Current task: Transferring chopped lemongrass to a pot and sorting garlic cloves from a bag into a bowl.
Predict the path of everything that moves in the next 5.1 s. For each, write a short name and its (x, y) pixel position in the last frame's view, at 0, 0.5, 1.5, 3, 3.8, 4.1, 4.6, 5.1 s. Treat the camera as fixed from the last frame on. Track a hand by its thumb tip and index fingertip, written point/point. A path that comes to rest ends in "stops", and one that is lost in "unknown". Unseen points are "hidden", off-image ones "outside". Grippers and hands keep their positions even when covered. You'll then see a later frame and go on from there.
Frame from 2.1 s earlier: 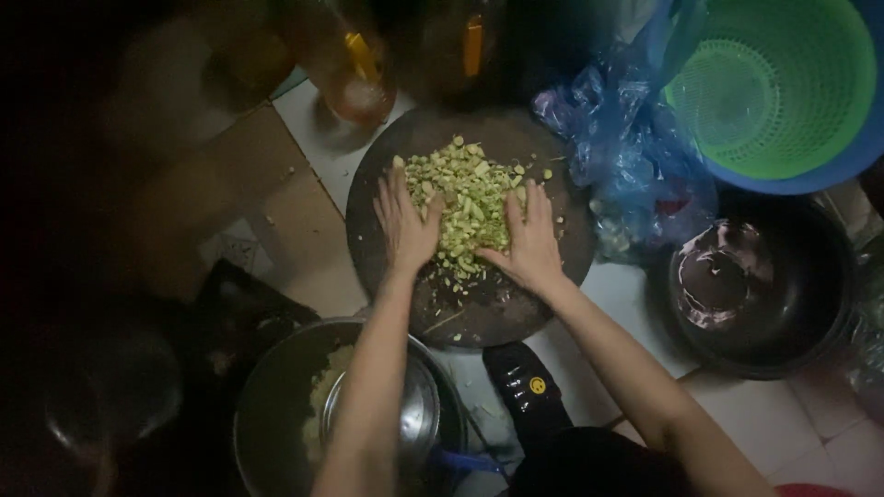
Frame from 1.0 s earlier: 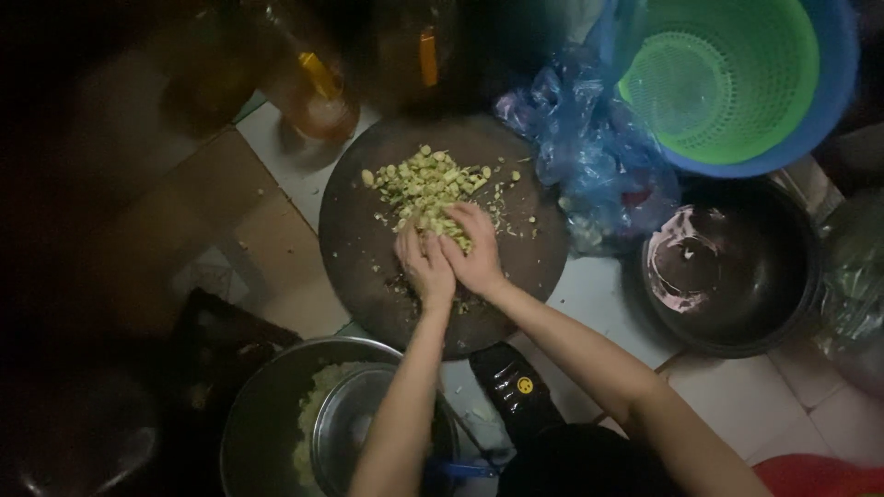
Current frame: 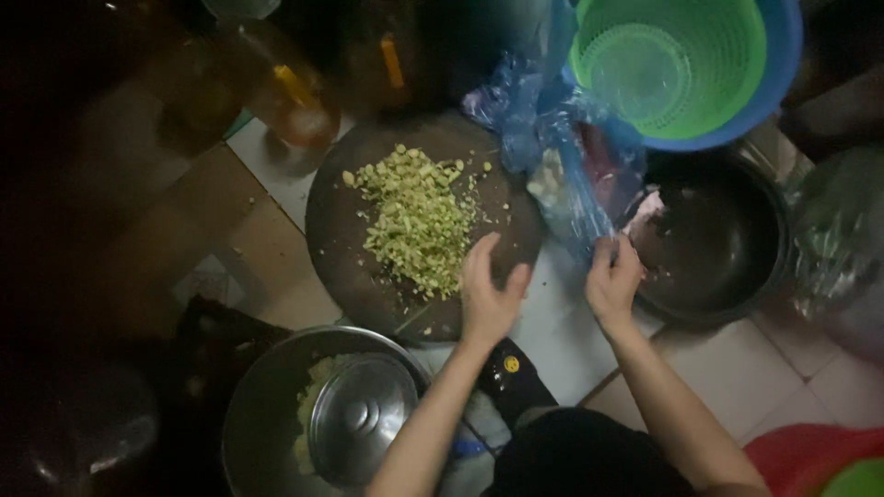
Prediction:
blue plastic bag of ingredients: (587, 173) (589, 251) (579, 266) (375, 183) (317, 266) (319, 252) (325, 263) (303, 268)
left hand: (519, 268)/(491, 237) (517, 251)/(515, 250) (498, 269)/(508, 265) (97, 100)/(141, 116) (228, 363)/(215, 331) (262, 367)/(247, 340) (268, 365)/(268, 338) (275, 378)/(250, 344)
right hand: (597, 243)/(597, 245) (565, 343)/(567, 331) (561, 306)/(555, 297) (499, 86)/(520, 114) (312, 263)/(298, 248) (316, 319)/(311, 313) (319, 227)/(330, 214) (329, 351)/(321, 356)

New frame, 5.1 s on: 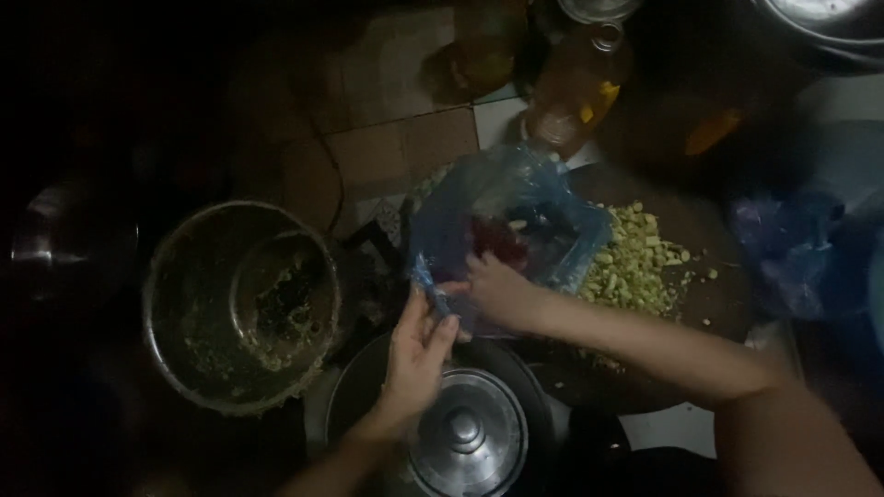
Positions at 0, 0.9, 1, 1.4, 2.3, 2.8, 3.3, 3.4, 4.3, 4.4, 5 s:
blue plastic bag of ingredients: (504, 235) (466, 261) (472, 261) (467, 266) (474, 287) (464, 279) (485, 271) (505, 258) (491, 271) (487, 268) (493, 276)
handful of peeled garlic cloves: hidden hidden hidden hidden (319, 233) (272, 305) stops
left hand: (453, 318)/(437, 273) (420, 368)/(415, 332) (432, 374)/(426, 332) (446, 375)/(416, 321) (466, 351)/(455, 317) (457, 363)/(449, 327) (461, 360)/(453, 316) (476, 382)/(478, 366) (473, 376)/(473, 352) (463, 367)/(459, 333) (489, 361)/(479, 332)
right hand: (467, 316)/(457, 314) (480, 289)/(464, 271) (486, 251)/(472, 242) (458, 249)/(460, 253) (316, 273)/(292, 232) (177, 271)/(212, 265) (484, 238)/(488, 244) (490, 235)/(492, 239) (465, 256)/(470, 248) (461, 248)/(472, 247) (295, 271)/(277, 240)

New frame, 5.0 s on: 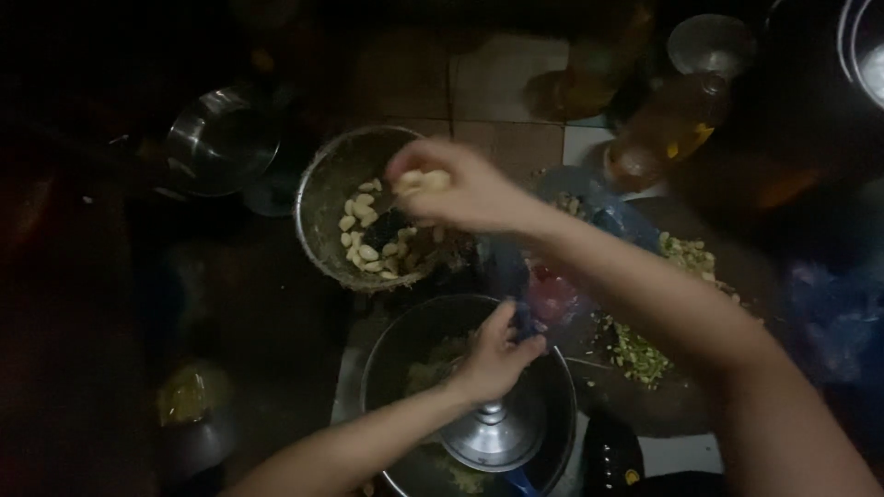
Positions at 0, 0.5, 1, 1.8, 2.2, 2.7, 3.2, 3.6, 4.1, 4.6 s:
blue plastic bag of ingredients: (559, 262) (547, 260) (564, 249) (564, 255) (539, 258) (557, 232) (552, 236) (547, 243) (549, 245) (532, 272)
handful of peeled garlic cloves: hidden hidden hidden hidden (559, 182) (363, 196) hidden hidden hidden hidden
left hand: (540, 336)/(534, 311) (527, 323)/(520, 300) (528, 344)/(524, 336) (534, 340)/(531, 327) (516, 314)/(504, 283) (529, 332)/(524, 314) (524, 328)/(520, 319) (516, 331)/(516, 321) stops
right hand: (411, 205)/(397, 180) (476, 184)/(475, 205) (555, 277)/(531, 248) (513, 253)/(518, 253) (542, 200)/(542, 186) (340, 220)/(345, 197) (520, 250)/(535, 254) (516, 259)/(526, 263) (513, 254)/(517, 256) (503, 214)/(489, 195)

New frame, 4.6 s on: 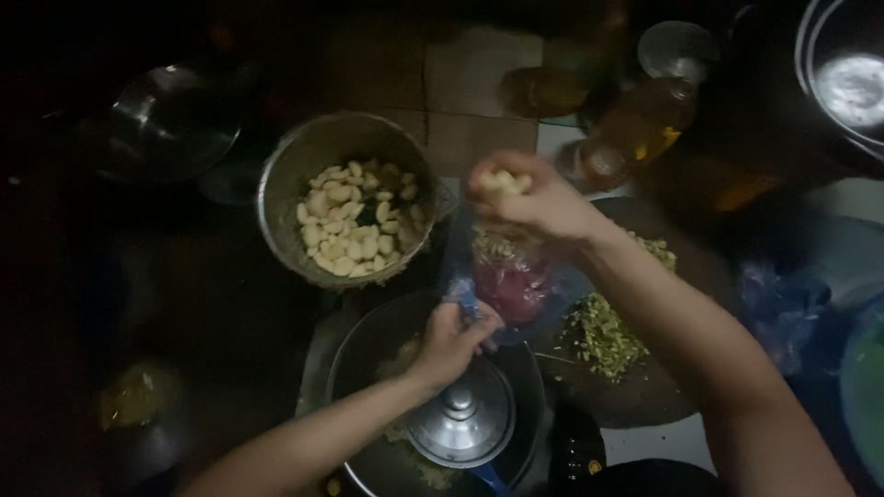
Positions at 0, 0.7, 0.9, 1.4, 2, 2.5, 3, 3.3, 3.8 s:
blue plastic bag of ingredients: (511, 269) (514, 260) (526, 256) (537, 255) (543, 254) (532, 265) (526, 265) (514, 267) (541, 255)
left hand: (492, 320)/(493, 320) (487, 327)/(483, 320) (491, 325)/(487, 319) (508, 343)/(505, 340) (510, 339)/(508, 332) (510, 338)/(508, 323) (495, 325)/(493, 329) (495, 314)/(490, 313) (511, 331)/(505, 319)
right hand: (486, 210)/(473, 191) (494, 158)/(478, 187) (509, 250)/(509, 245) (511, 265)/(510, 257) (516, 274)/(508, 277) (509, 271)/(503, 273) (518, 242)/(521, 248) (537, 217)/(530, 215) (329, 232)/(329, 193)

